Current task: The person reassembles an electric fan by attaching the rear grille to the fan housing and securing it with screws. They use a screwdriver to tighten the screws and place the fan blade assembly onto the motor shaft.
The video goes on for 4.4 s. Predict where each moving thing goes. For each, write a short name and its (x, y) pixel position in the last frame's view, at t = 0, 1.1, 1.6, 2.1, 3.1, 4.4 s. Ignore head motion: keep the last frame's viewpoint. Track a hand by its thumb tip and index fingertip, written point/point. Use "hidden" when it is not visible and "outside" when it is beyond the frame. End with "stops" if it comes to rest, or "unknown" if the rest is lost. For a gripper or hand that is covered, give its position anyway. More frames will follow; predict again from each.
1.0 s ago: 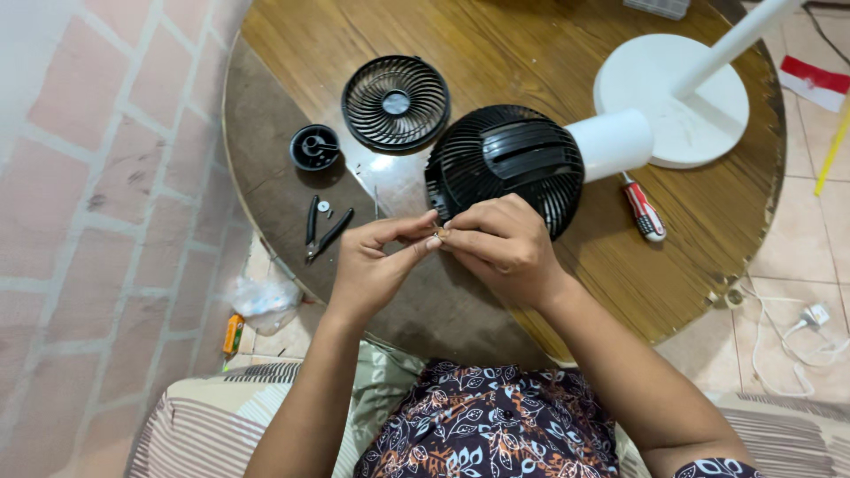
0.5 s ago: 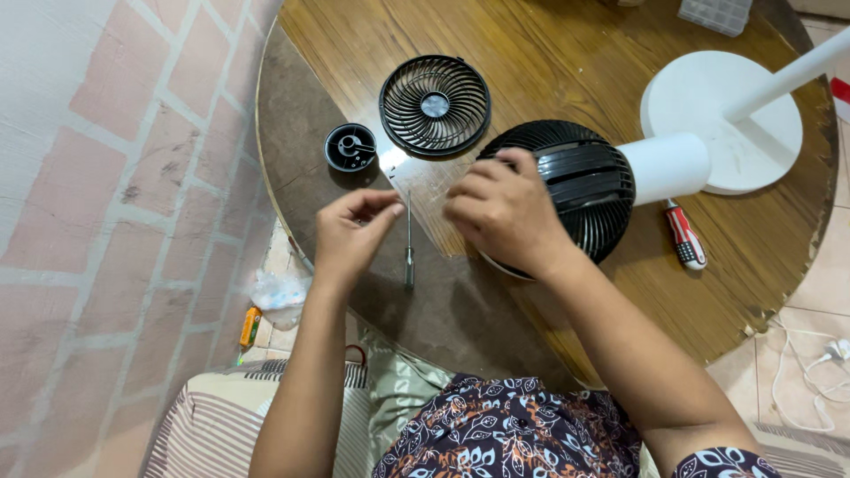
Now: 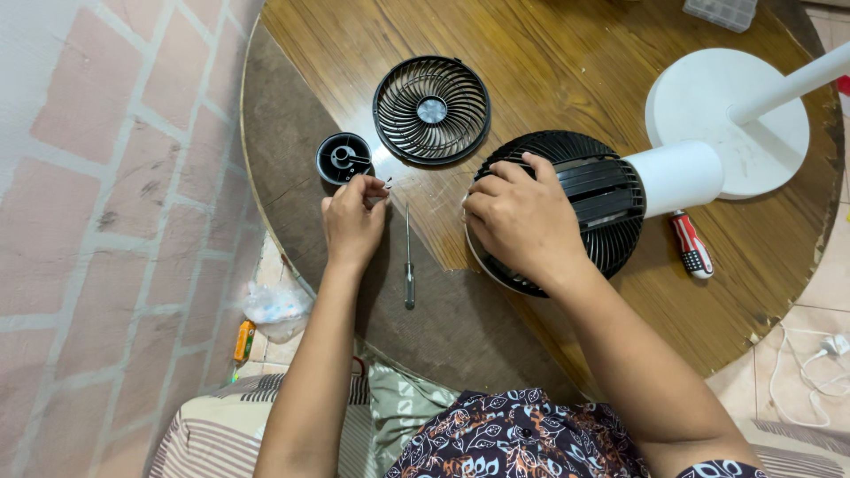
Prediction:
black fan head with white housing: (582, 202) (594, 213) (583, 217) (570, 216) (567, 211) (564, 212)
left hand: (384, 200)/(379, 189) (456, 214)/(441, 191) (517, 263)/(497, 187) (522, 269)/(499, 178) (537, 280)/(508, 208) (562, 286)/(526, 241)
right hand: (469, 215)/(473, 210) (514, 204)/(516, 192) (585, 256)/(604, 224) (551, 296)/(610, 234) (588, 286)/(616, 207) (584, 286)/(627, 195)

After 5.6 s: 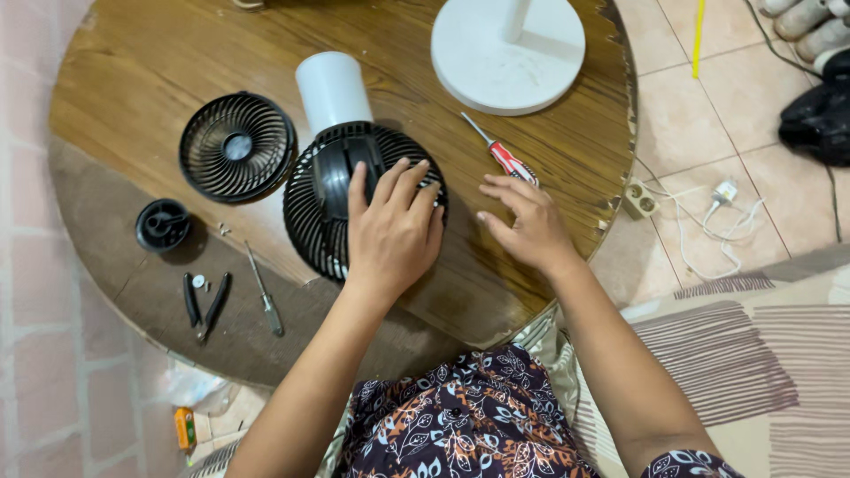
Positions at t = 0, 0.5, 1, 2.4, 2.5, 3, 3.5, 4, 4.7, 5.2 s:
red and white screwdriver: (506, 158) (510, 157) (508, 159) (396, 229) (393, 228) (387, 248) (365, 266) (356, 268) (352, 258) (347, 270)
left hand: (437, 207)/(432, 186) (439, 209)/(435, 199) (410, 214)/(415, 197) (357, 225)/(340, 189) (358, 224)/(341, 189) (358, 227)/(341, 191) (359, 227)/(342, 191) (360, 228)/(341, 192) (355, 229)/(340, 189) (352, 242)/(377, 234)
right hand: (484, 217)/(485, 189) (510, 180)/(523, 155) (511, 172)/(520, 156) (383, 246)/(383, 197) (380, 245)/(379, 194) (376, 266)/(369, 212) (364, 299)/(347, 231) (351, 295)/(362, 247) (360, 283)/(335, 240) (370, 279)/(340, 251)

